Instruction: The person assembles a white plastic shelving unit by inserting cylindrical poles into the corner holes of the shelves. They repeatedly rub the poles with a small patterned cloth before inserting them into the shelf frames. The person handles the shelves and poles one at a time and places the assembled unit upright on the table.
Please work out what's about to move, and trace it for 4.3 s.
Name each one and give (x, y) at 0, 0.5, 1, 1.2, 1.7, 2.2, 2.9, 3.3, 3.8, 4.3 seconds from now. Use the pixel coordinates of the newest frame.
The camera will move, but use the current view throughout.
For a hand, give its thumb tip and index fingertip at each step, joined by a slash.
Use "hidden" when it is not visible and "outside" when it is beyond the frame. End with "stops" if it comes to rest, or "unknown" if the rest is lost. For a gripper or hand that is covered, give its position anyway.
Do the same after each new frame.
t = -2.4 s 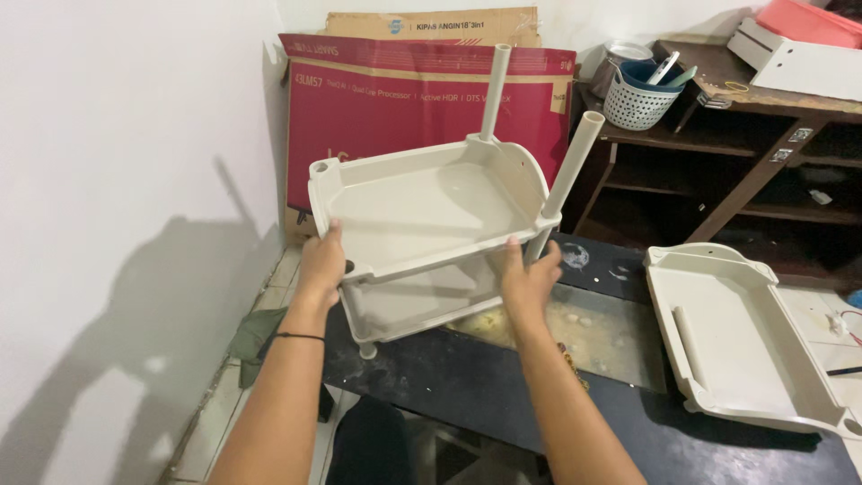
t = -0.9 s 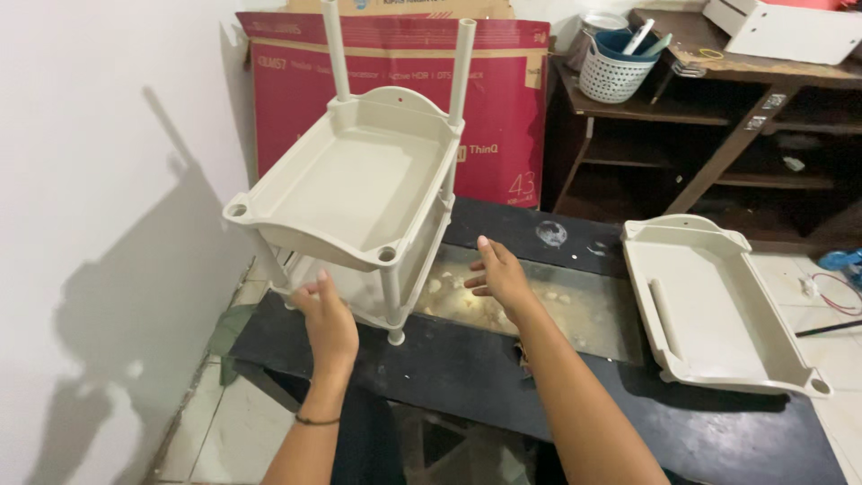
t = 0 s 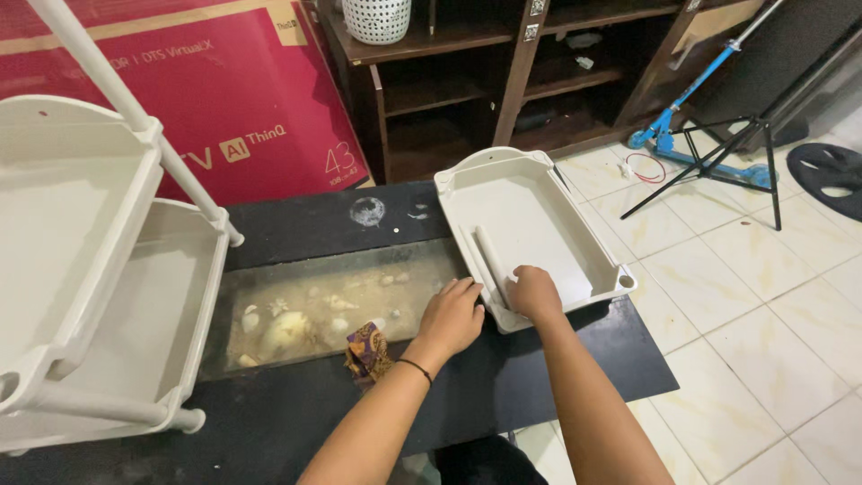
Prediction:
white plastic pole: (494, 265) (499, 248) (345, 299) (300, 320) (289, 344) (313, 345) (309, 356) (313, 360) stops
small purple patterned cloth: (368, 354) (368, 354) (368, 354) (368, 354) (366, 349) (388, 310) (331, 317) (329, 317) (336, 305) (330, 310)
left hand: (482, 305)/(480, 284) (470, 308)/(462, 281) (362, 306)/(351, 284) (323, 326)/(312, 304) (314, 351)/(304, 326) (327, 354)/(316, 308) (326, 342)/(330, 316) (320, 338)/(338, 323) stops
right hand: (511, 279)/(516, 271) (502, 277)/(512, 267) (360, 334)/(368, 312) (353, 343)/(359, 322) (354, 379)/(374, 351) (399, 309)/(380, 285) (331, 335)/(331, 301) (339, 329)/(330, 307) (347, 316)/(339, 298) (343, 326)/(328, 306)

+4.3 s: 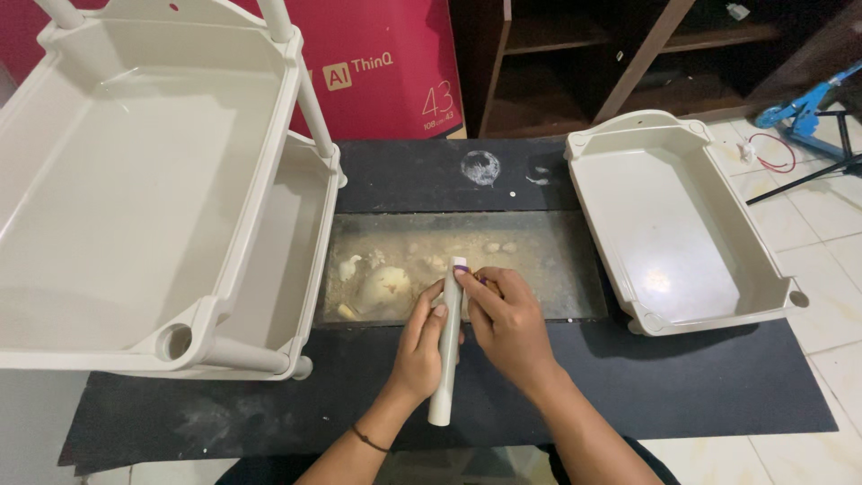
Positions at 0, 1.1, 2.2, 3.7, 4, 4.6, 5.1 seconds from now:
white plastic pole: (448, 341) (445, 329) (441, 326) (443, 317) (441, 316) stops
small purple patterned cloth: (465, 275) (478, 273) (451, 285) (457, 276) (459, 275) (458, 279) (444, 296)
left hand: (441, 307)/(454, 282) (433, 297)/(447, 273) (430, 295)/(441, 269) (430, 298)/(438, 264) (429, 297)/(436, 265) (428, 302)/(433, 270) (425, 292)/(429, 257)
right hand: (473, 295)/(461, 269) (473, 293)/(456, 264) (463, 301)/(450, 281) (468, 295)/(465, 269) (469, 291)/(466, 268) (467, 297)/(462, 276) (452, 316)/(444, 293)

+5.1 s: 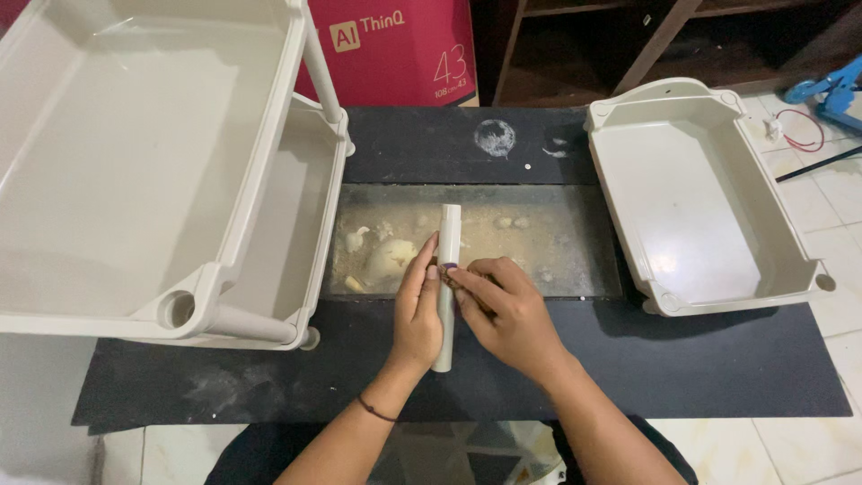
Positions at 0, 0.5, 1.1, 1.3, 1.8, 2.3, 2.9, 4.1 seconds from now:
white plastic pole: (446, 288) (447, 289) (447, 273) (443, 272) stops
small purple patterned cloth: (454, 271) (463, 258) (473, 260) (465, 277) (472, 260) (463, 275) (471, 274) (470, 274)

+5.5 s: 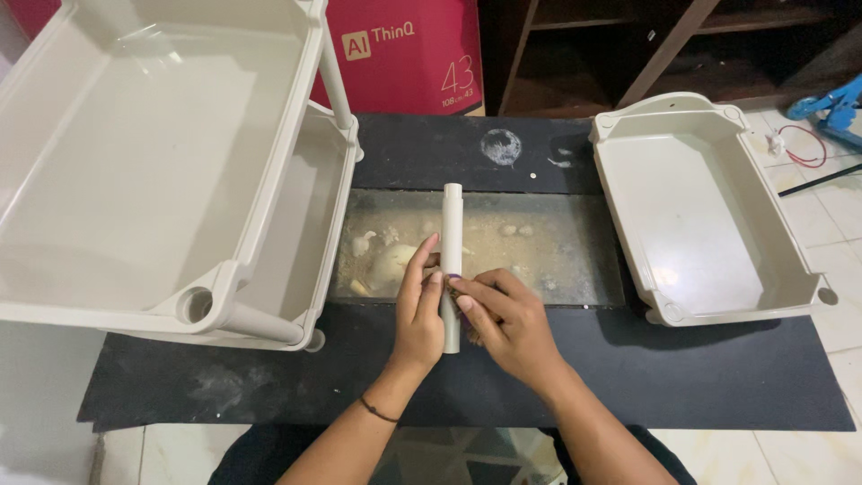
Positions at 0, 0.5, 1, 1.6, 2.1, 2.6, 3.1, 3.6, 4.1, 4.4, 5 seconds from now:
white plastic pole: (451, 268) (444, 266) (439, 263) (441, 263) (445, 257) (443, 258) (440, 257) (436, 255) (427, 250) stops
small purple patterned cloth: (457, 283) (473, 300) (462, 311) (460, 310) (460, 306) (463, 306) (453, 315) stops
left hand: (436, 273)/(437, 237) (429, 273)/(429, 240) (426, 271)/(426, 239) (424, 284)/(430, 240) (430, 273)/(433, 234) (429, 275)/(434, 236) (427, 274)/(431, 235) (421, 270)/(424, 231) (415, 268)/(416, 228) stops
right hand: (463, 299)/(454, 279) (455, 304)/(468, 271) (448, 309)/(457, 305) (445, 311)/(462, 296) (448, 307)/(466, 291) (449, 308)/(464, 294) (440, 316)/(457, 297) (439, 320)/(452, 302) (440, 331)/(451, 315) (436, 336)/(446, 318) (442, 328)/(453, 315)

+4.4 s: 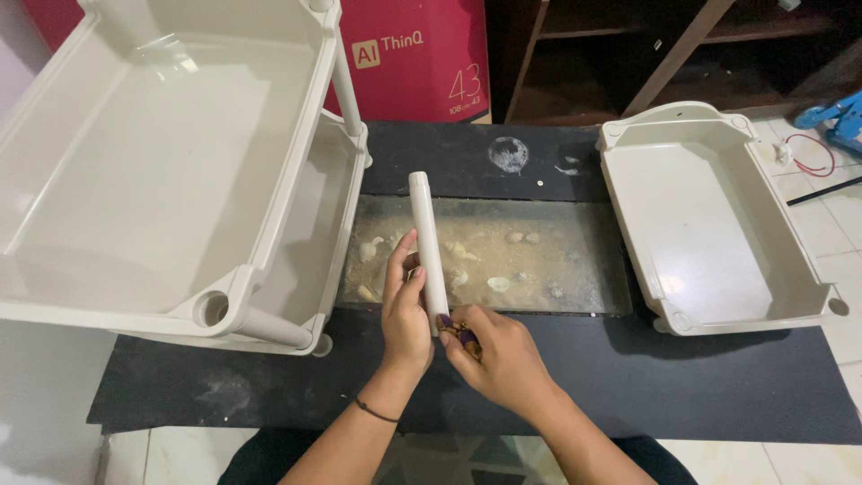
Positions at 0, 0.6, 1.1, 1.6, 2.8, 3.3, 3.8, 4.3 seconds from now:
white plastic pole: (430, 253) (432, 256) (435, 259) (432, 260) (445, 272) (460, 295) (478, 332) (469, 351)
small purple patterned cloth: (461, 333) (462, 327) (455, 341) (458, 338) (463, 329) (502, 295) stops
left hand: (420, 273)/(419, 233) (420, 274)/(422, 236) (421, 275)/(424, 237) (417, 270)/(421, 237) (429, 277)/(432, 249) (455, 286)/(445, 244) (468, 324)/(473, 257) (467, 313)/(470, 269)
right hand: (444, 342)/(454, 324) (449, 334)/(460, 321) (442, 343)/(451, 332) (445, 339)/(457, 330) (451, 333)/(461, 324) (488, 297)/(499, 279) (495, 296)/(498, 276) (495, 291)/(501, 273)

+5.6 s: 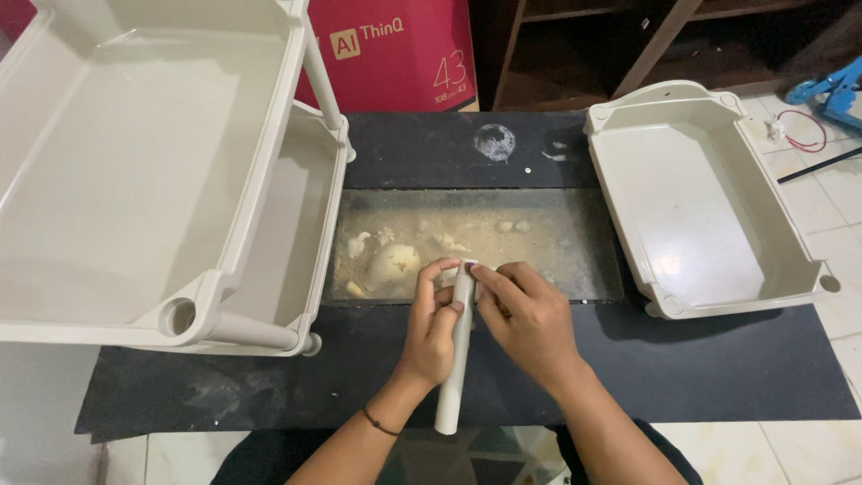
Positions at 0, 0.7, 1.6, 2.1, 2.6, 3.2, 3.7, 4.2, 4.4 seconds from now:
small purple patterned cloth: (475, 275) (480, 267) (475, 302) (489, 292) (475, 308) (485, 302) (482, 308) (479, 311) (485, 306)
left hand: (454, 304)/(457, 261) (455, 304)/(460, 261) (440, 294)/(444, 255) (445, 299)/(448, 258) (443, 299)/(446, 258) (446, 303)/(450, 264) stops
right hand: (483, 288)/(476, 266) (487, 282)/(483, 264) (461, 301)/(472, 286) (476, 293)/(483, 283) (458, 302)/(472, 298) (467, 294)/(482, 294) (466, 299)/(479, 296) (463, 308)/(474, 301) (469, 297)/(482, 294)

